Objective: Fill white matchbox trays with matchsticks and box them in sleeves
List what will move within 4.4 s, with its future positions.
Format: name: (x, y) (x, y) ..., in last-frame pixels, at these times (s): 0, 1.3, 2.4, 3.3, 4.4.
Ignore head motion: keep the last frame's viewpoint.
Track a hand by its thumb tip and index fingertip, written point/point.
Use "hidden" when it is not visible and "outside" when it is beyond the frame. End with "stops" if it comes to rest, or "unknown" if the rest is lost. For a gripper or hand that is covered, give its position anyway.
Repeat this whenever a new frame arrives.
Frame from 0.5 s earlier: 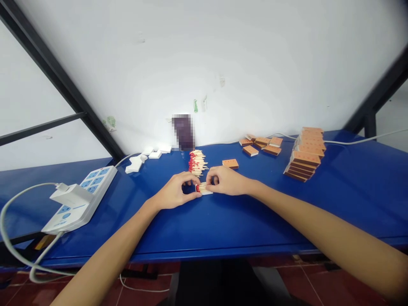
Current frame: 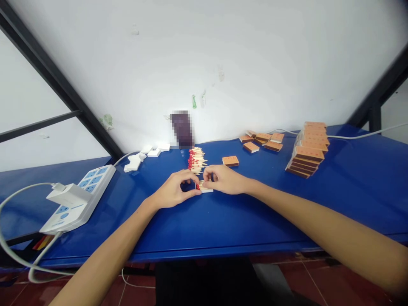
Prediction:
orange matchbox sleeve: (231, 161) (211, 181) (217, 194) (296, 178) (296, 178)
left hand: (202, 193)/(200, 187) (200, 193)/(198, 179) (193, 182)/(193, 187) (189, 173)/(187, 183) (160, 163)/(157, 157)
right hand: (205, 185)/(208, 185) (214, 189)/(213, 182) (218, 204)/(216, 196) (314, 169)/(292, 157) (243, 162)/(236, 148)

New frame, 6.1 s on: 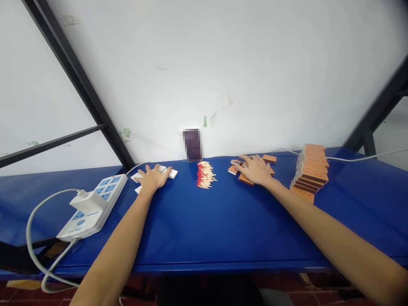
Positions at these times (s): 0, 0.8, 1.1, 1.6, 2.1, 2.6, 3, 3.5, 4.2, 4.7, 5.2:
white matchbox tray: hidden hidden hidden hidden hidden (176, 168) (171, 167) (210, 185) (206, 205) stops
white matchbox tray: (139, 189) hidden hidden (152, 192) stops
orange matchbox sleeve: (246, 179) hidden hidden (255, 179) stops
left hand: (171, 167)/(159, 166) (178, 171)/(174, 164) (182, 179)/(185, 175) (185, 169)/(188, 172) (200, 184)/(203, 187) (184, 166)/(184, 163) (177, 164)/(176, 163) (203, 174)/(202, 176) (189, 174)/(180, 182) (198, 178)/(196, 184) (199, 182)/(199, 186)
right hand: (236, 164)/(239, 157) (232, 167)/(229, 162) (230, 175)/(223, 175) (223, 175)/(215, 175) (217, 188)/(208, 190) (217, 188)/(210, 189) (218, 189)/(209, 190) (213, 194)/(213, 184) (219, 190)/(208, 188) stops

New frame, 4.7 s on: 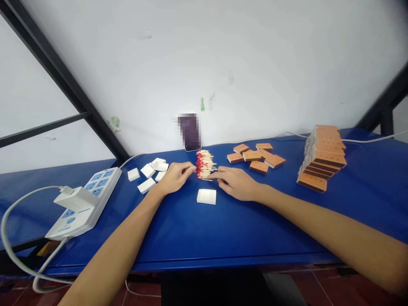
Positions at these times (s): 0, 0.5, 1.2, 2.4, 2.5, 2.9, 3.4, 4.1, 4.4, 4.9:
left hand: (195, 168)/(194, 175) (197, 172)/(198, 177) (195, 180)/(195, 179) (198, 181)/(198, 182) (197, 180)/(198, 181) (199, 182)/(198, 180) (200, 182)/(200, 181) (198, 181)/(198, 179) stops
right hand: (219, 180)/(207, 179) (218, 182)/(205, 179) (220, 182)/(208, 179) (219, 182)/(207, 179) (219, 182)/(208, 179) (219, 182)/(210, 182) (219, 182)/(209, 182) (220, 183)/(214, 183) (220, 181)/(211, 179) (219, 181)/(208, 179)

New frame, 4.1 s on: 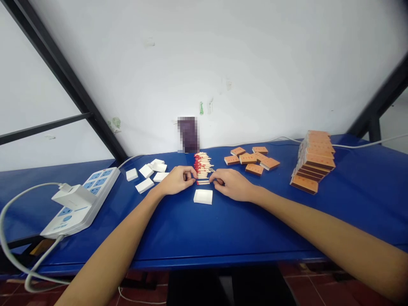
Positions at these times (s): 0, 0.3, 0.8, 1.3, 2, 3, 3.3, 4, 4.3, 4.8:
left hand: (195, 181)/(196, 180) (194, 180)/(196, 179) (194, 179)/(194, 180) (195, 179)/(195, 179) (197, 178)/(196, 179) (197, 181)/(196, 183) (199, 183)/(187, 181) (197, 176)/(189, 181) (196, 175)/(194, 181) (197, 181)/(195, 181)
right hand: (217, 183)/(212, 184) (217, 182)/(209, 180) (216, 182)/(206, 180) (215, 182)/(206, 180) (216, 182)/(208, 182) (210, 189)/(203, 188) stops

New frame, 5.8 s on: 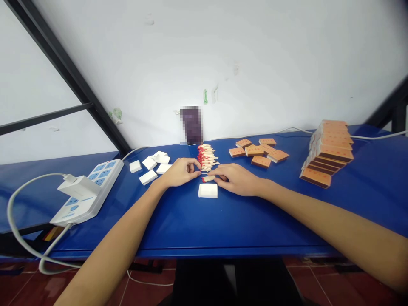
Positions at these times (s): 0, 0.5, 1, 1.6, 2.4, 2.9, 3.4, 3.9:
left hand: (202, 173)/(200, 172) (203, 175)/(201, 177) (199, 169)/(199, 169) (199, 169)/(198, 170) (201, 174)/(199, 176) (200, 173)/(200, 174) (202, 175)/(203, 176) (209, 179)/(204, 177)

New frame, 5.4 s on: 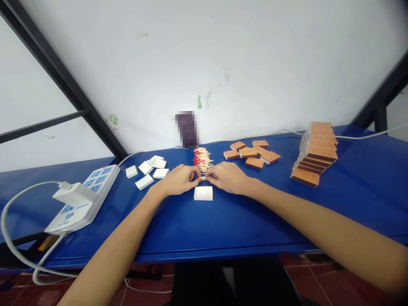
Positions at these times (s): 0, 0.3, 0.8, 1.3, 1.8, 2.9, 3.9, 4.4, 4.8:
small bunch of matchsticks: (203, 178) (204, 178) (204, 178) (204, 177) (204, 177) (204, 177) (205, 177) (204, 178) (204, 188)
left hand: (202, 180)/(200, 181) (201, 180)/(199, 180) (202, 181)/(199, 181) (204, 179)/(199, 181) (204, 179)/(200, 180) (204, 179)/(199, 181) (204, 178)/(200, 179) (205, 179)/(197, 184) (206, 194)/(199, 197)
right hand: (207, 178)/(207, 179) (207, 178)/(209, 180) (208, 177)/(208, 180) (208, 178)/(210, 178) (208, 179)/(210, 178) (208, 178)/(211, 178) (207, 178)/(211, 178) (207, 178)/(211, 181) (208, 193)/(215, 198)

